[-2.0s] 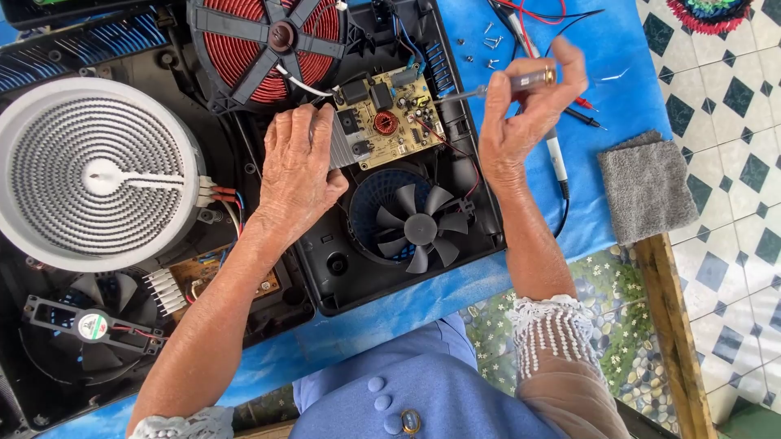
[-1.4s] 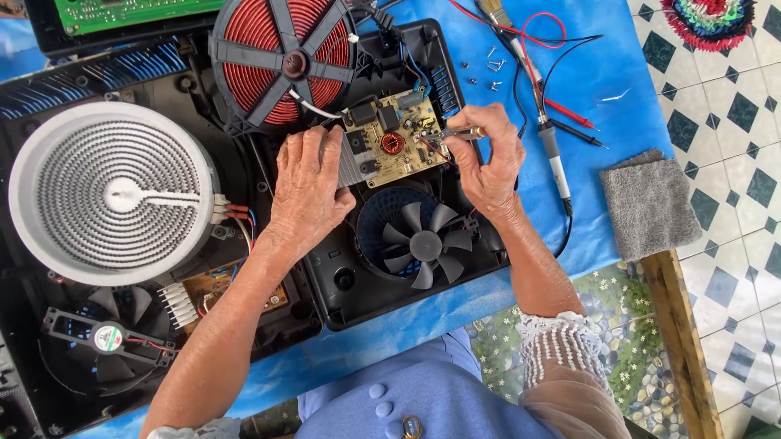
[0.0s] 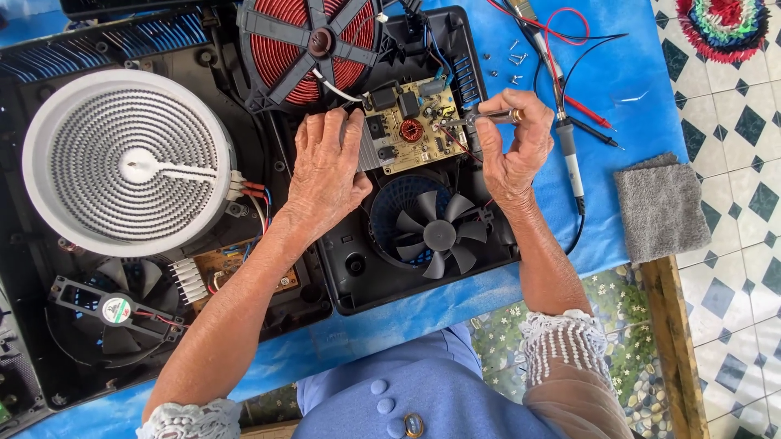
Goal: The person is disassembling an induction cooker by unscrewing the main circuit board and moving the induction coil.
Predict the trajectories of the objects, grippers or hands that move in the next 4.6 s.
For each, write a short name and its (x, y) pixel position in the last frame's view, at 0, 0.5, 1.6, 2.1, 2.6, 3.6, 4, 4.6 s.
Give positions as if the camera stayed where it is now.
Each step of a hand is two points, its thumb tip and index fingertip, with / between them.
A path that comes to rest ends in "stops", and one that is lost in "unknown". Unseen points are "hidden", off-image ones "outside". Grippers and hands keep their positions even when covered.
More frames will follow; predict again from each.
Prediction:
clear-handled tester screwdriver: (488, 118) (496, 110) (562, 135) (516, 107) (686, 77) (480, 132) (497, 131) (512, 138)
right hand: (484, 117)/(509, 92) (494, 109)/(526, 82) (549, 151)/(590, 126) (503, 107)/(538, 89) (671, 38)/(669, 51) (482, 139)/(484, 126) (497, 138)/(492, 123) (508, 143)/(517, 119)

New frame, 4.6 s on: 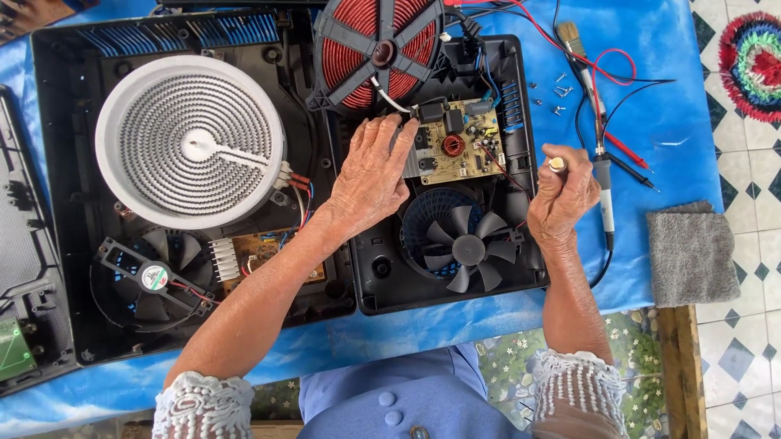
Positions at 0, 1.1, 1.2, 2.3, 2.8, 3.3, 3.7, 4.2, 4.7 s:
copper induction coil in black frame: (382, 54) (382, 54) (382, 54) (386, 55) (404, 51) (404, 51) (399, 48) (394, 52) (401, 59)
left hand: (391, 183)/(411, 123) (391, 187)/(414, 126) (398, 182)/(416, 121) (342, 45)/(339, 21) (365, 44)/(365, 20) (363, 44)/(364, 18) (361, 29)/outside (355, 34)/(357, 5) (362, 38)/(366, 11)
right hand: (548, 168)/(560, 147) (557, 165)/(553, 141) (557, 163)/(553, 139) (555, 161)/(549, 143) (550, 162)/(545, 143) (548, 162)/(542, 141) (543, 163)/(536, 142) stops

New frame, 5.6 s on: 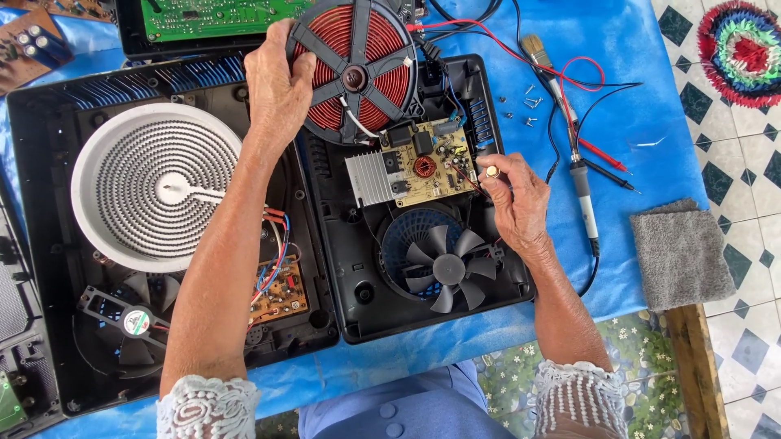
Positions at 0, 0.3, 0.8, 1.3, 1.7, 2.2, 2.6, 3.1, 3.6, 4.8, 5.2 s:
clear-handled tester screwdriver: (489, 172) (487, 173) (499, 172) (484, 160) (471, 166) (469, 163) (469, 166) (476, 172) (513, 165) (506, 158) (510, 154)
copper induction coil in black frame: (354, 78) (353, 79) (360, 92) (350, 95) (350, 98) (352, 97) (356, 86) (357, 75) (355, 76) (341, 79) (341, 79)
left hand: (302, 52)/(304, 27) (300, 58)/(301, 32) (302, 92)/(304, 66) (300, 105)/(297, 86) (300, 110)/(296, 87) (300, 110)/(296, 93) (303, 88)/(299, 73) (311, 68)/(296, 28) (308, 75)/(283, 26) (321, 109)/(266, 56) (413, 187)/(391, 147)
right hand: (488, 177)/(482, 160) (487, 178)/(480, 161) (489, 175)/(488, 158) (471, 166)/(476, 149) (455, 201)/(466, 153) (452, 187)/(463, 151) (458, 197)/(464, 153) (466, 188)/(474, 156) (500, 166)/(511, 138) (495, 157)/(504, 128) (496, 153)/(506, 128)

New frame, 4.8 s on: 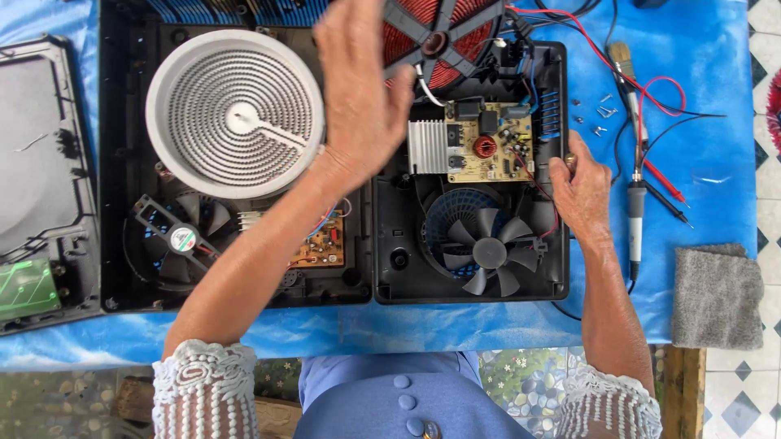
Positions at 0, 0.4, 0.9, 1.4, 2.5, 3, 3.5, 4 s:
clear-handled tester screwdriver: (567, 162) (571, 159) (572, 163) (620, 177) (612, 163) (769, 187) (618, 124) (571, 157)
left hand: (412, 67)/outside (472, 170)/(465, 123) (456, 170)/(445, 122) (443, 171)/(426, 122) (434, 179)/(430, 128) stops
right hand: (557, 159)/(573, 131) (558, 154)/(573, 131) (551, 156)/(566, 135) (653, 179)/(651, 150) (629, 156)/(621, 157) (751, 159)/(735, 137) (643, 121)/(640, 113) (566, 162)/(571, 159)

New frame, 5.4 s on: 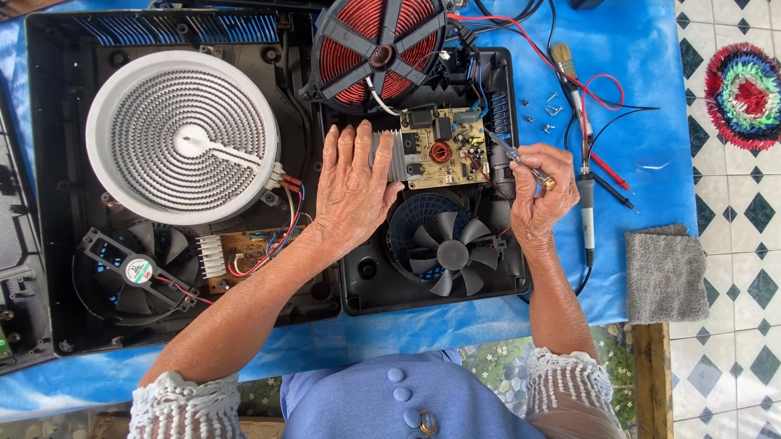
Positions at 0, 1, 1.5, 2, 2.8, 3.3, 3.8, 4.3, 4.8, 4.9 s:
clear-handled tester screwdriver: (521, 160) (522, 159) (522, 161) (525, 158) (527, 167) (524, 168) (528, 169) (529, 166) (532, 164) (545, 163)
left hand: (396, 187)/(386, 137) (396, 185)/(385, 133) (392, 201)/(386, 123) (387, 199)/(369, 123) (395, 196)/(376, 126) (391, 190)/(381, 126) (391, 188)/(386, 124) (417, 183)/(388, 125) (415, 186)/(391, 128) (412, 178)/(392, 127)
right hand: (516, 162)/(523, 161) (523, 164)/(527, 158) (521, 163)/(525, 158) (537, 158)/(534, 153) (533, 163)/(529, 161) (525, 161)/(524, 160) (530, 161)/(528, 161) (531, 163)/(529, 158) (544, 165)/(541, 161) (555, 161)/(552, 159)

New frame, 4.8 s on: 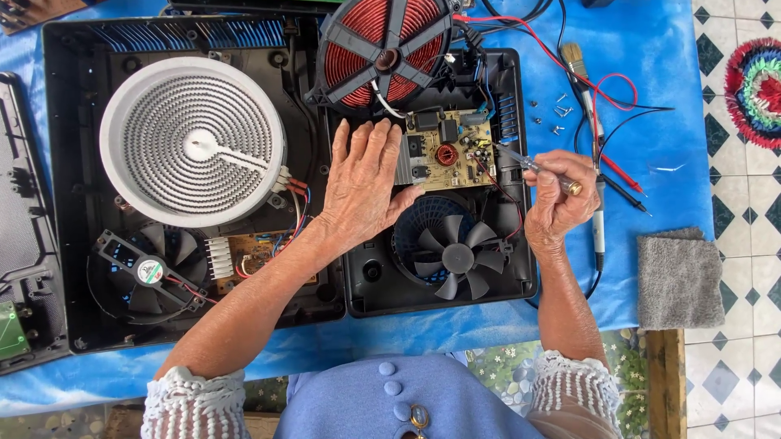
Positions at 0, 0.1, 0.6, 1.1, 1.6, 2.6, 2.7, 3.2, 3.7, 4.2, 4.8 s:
clear-handled tester screwdriver: (539, 168) (553, 167) (522, 170) (447, 196) (429, 197) (402, 154) (399, 157) (399, 162) (395, 168) (406, 174) (402, 158)
left hand: (421, 189)/(397, 131) (418, 181)/(397, 130) (364, 166)/(383, 131) (360, 165)/(385, 142) (361, 163)/(386, 130) (376, 163)/(387, 137) (378, 160)/(386, 134) (384, 163)/(386, 133) (382, 165)/(390, 138) (372, 163)/(389, 138) (373, 150)/(383, 138)
right hand: (552, 169)/(549, 165) (563, 165)/(560, 162) (546, 167)/(539, 167) (442, 206)/(442, 192) (420, 205)/(418, 190) (382, 157)/(391, 146) (381, 161)/(391, 148) (378, 170)/(387, 143) (388, 172)/(385, 157) (395, 172)/(394, 157) (388, 161)/(391, 143)

